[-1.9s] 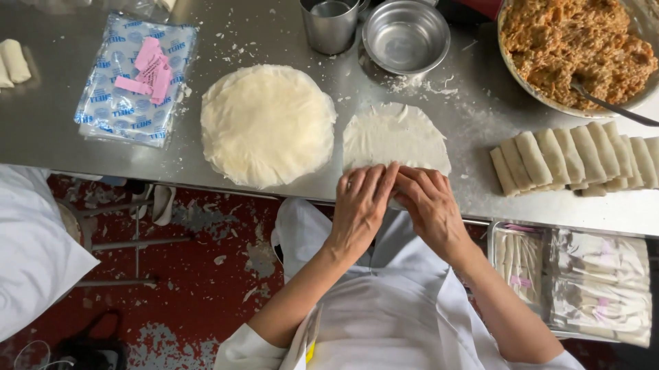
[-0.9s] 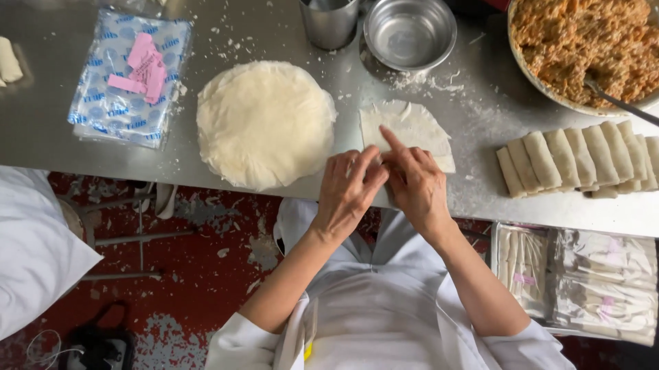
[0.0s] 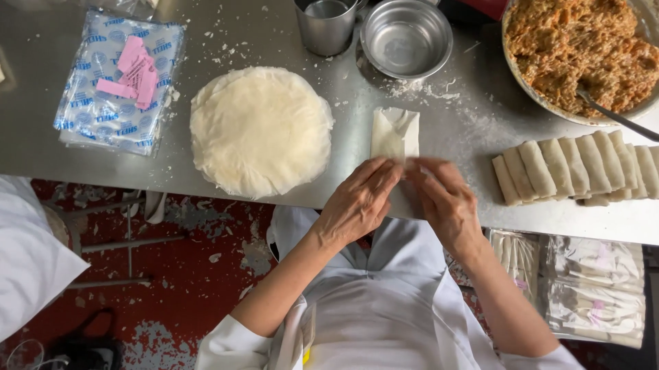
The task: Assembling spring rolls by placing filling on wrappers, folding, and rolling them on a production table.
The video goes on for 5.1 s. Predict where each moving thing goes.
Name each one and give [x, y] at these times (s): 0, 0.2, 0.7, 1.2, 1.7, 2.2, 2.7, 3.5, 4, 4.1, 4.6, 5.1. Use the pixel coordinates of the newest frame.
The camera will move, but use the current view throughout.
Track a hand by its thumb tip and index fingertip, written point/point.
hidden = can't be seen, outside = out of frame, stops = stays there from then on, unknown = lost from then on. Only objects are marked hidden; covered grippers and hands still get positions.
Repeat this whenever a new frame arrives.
thin wrapper made into a spring roll: [395, 139] [394, 141] [395, 138] [397, 135] [391, 134] [392, 136] [396, 143] [417, 126] [411, 137] [417, 180] [510, 245] [572, 257]
left hand: [388, 189]/[404, 169] [388, 186]/[405, 163] [385, 168]/[396, 156] [384, 157]/[402, 134] [370, 164]/[395, 138] [371, 164]/[396, 146] [383, 158]/[396, 135] [395, 138]/[402, 126] [386, 140]/[400, 137] [391, 191]/[409, 184] [524, 258]/[519, 239] [592, 289]/[618, 245]
right hand: [416, 175]/[405, 171] [404, 183]/[396, 178] [404, 176]/[402, 162] [415, 133]/[409, 85] [406, 81]/[401, 55] [410, 154]/[391, 92] [406, 150]/[406, 117] [420, 126]/[425, 131] [421, 142]/[426, 134] [426, 190]/[426, 184] [490, 254]/[510, 234] [587, 253]/[561, 227]

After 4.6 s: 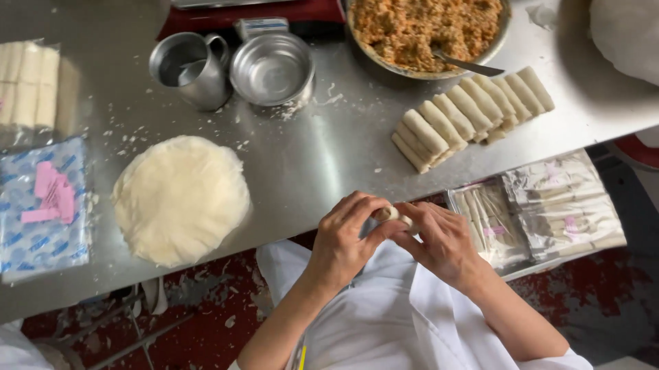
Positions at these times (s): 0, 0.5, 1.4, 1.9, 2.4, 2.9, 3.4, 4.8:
thin wrapper made into a spring roll: [392, 215] [468, 199] [506, 93] hidden hidden hidden hidden hidden
thin wrapper made into a spring roll: hidden hidden hidden [124, 235] [125, 234] [261, 152] [303, 188] [297, 187]
left hand: [404, 222]/[392, 207] [479, 223]/[474, 178] [260, 239]/[254, 216] [127, 286]/[91, 280] [137, 239]/[58, 230] [199, 183]/[210, 168] [317, 214]/[304, 178] [325, 241]/[313, 203]
right hand: [386, 228]/[390, 205] [475, 191]/[452, 176] [505, 98]/[496, 85] [163, 278]/[131, 269] [159, 214]/[147, 219] [346, 128]/[307, 133] [267, 118]/[258, 89] [273, 198]/[262, 163]

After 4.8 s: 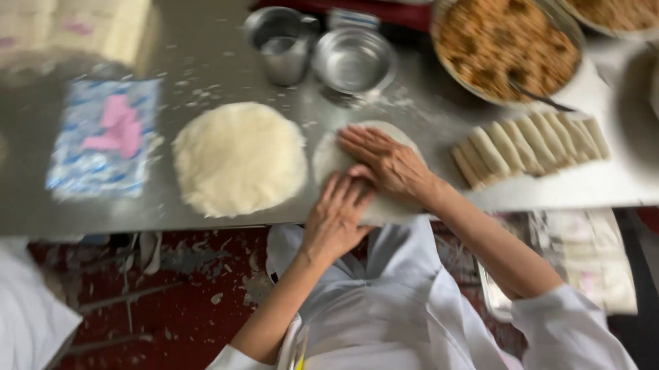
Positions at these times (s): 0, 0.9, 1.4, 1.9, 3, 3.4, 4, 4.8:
thin wrapper made into a spring roll: [369, 171] [377, 167] [377, 174] [377, 173] [374, 174] [369, 177] [368, 174] [377, 160]
metal fork: [542, 99] [527, 77] [559, 47] [559, 25] [469, 111] [409, 191] [396, 201] [550, 107]
left hand: [374, 229]/[376, 190] [369, 205]/[367, 202] [346, 213]/[350, 186] [372, 214]/[373, 184] [362, 215]/[346, 174] [347, 217]/[325, 176] [373, 221]/[340, 173] [364, 179]/[358, 167]
right hand: [347, 174]/[342, 141] [537, 96]/[547, 88] [578, 42]/[561, 43] [572, 20]/[566, 26] [494, 131]/[485, 112] [445, 192]/[427, 191] [425, 212]/[409, 202] [564, 115]/[539, 99]

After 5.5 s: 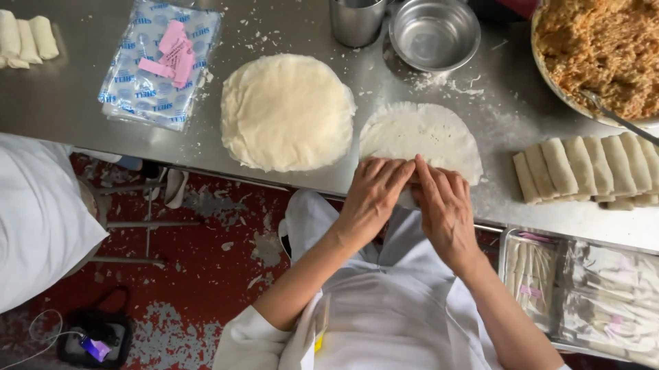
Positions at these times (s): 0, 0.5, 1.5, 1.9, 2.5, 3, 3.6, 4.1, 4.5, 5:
thin wrapper made into a spring roll: [420, 147] [418, 140] [430, 131] [414, 124] [415, 134] [408, 133] [419, 135] [420, 128] [419, 126] [417, 115]
left hand: [401, 178]/[419, 161] [373, 157]/[380, 153] [412, 165]/[423, 154] [407, 178]/[426, 149] [410, 181]/[419, 152] [413, 179]/[423, 154] [411, 181]/[418, 133] [406, 144]/[404, 140] [409, 143]/[407, 145] [406, 133]/[420, 111]
right hand: [420, 190]/[419, 158] [465, 159]/[457, 130] [463, 172]/[444, 153] [424, 168]/[419, 165] [407, 54]/[418, 50] [401, 149]/[393, 109] [420, 187]/[435, 175] [430, 163]/[427, 152] [433, 140]/[437, 127] [437, 134]/[428, 116]

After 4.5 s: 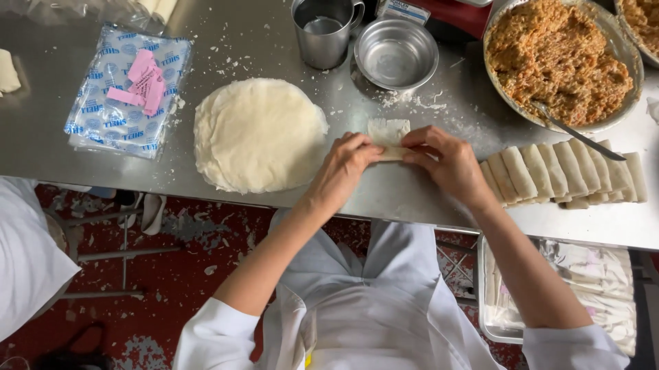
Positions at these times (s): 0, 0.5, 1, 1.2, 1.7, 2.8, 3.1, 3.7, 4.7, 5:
thin wrapper made into a spring roll: [389, 144] [387, 134] [400, 134] [395, 128] [401, 181] [504, 227] [530, 230] outside hidden hidden
left hand: [382, 160]/[380, 162] [378, 151]/[389, 131] [383, 146]/[391, 135] [383, 140]/[391, 130] [391, 188]/[405, 181] [500, 199]/[498, 148] [517, 243]/[532, 218] [424, 203]/[442, 179] [208, 208]/[178, 189] [211, 191]/[196, 176]
right hand: [403, 157]/[406, 145] [406, 151]/[397, 135] [405, 131]/[405, 129] [403, 146]/[396, 132] [405, 186]/[403, 174] [513, 228]/[501, 196] [534, 238]/[526, 222] outside [457, 172]/[441, 156] [248, 197]/[233, 182]

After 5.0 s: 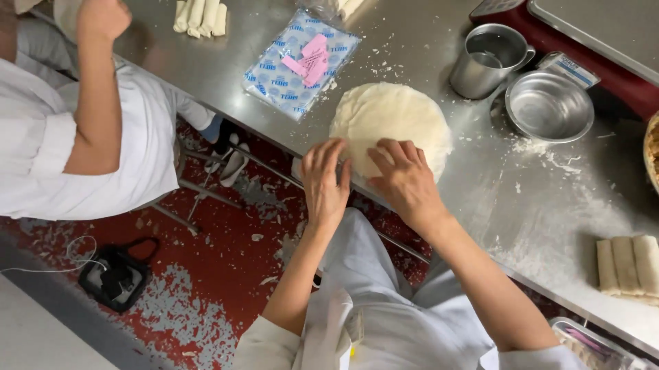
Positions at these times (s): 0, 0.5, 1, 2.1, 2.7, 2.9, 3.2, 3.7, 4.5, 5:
thin round wrapper: [391, 132] [429, 120] [558, 123] [516, 209] [511, 209] [513, 207] [517, 209] [525, 212] stops
left hand: [349, 158]/[345, 140] [404, 143]/[382, 93] [535, 92]/[499, 102] [494, 217]/[513, 183] [483, 214]/[491, 178] [485, 214]/[495, 180] [494, 225]/[513, 196] [473, 255]/[523, 226] [474, 235]/[528, 207] [483, 245]/[530, 215]
right hand: [377, 174]/[375, 156] [454, 109]/[448, 106] [616, 147]/[611, 130] [548, 160]/[550, 143] [475, 179]/[489, 143] [511, 159]/[498, 137] [524, 193]/[558, 165] outside outside outside

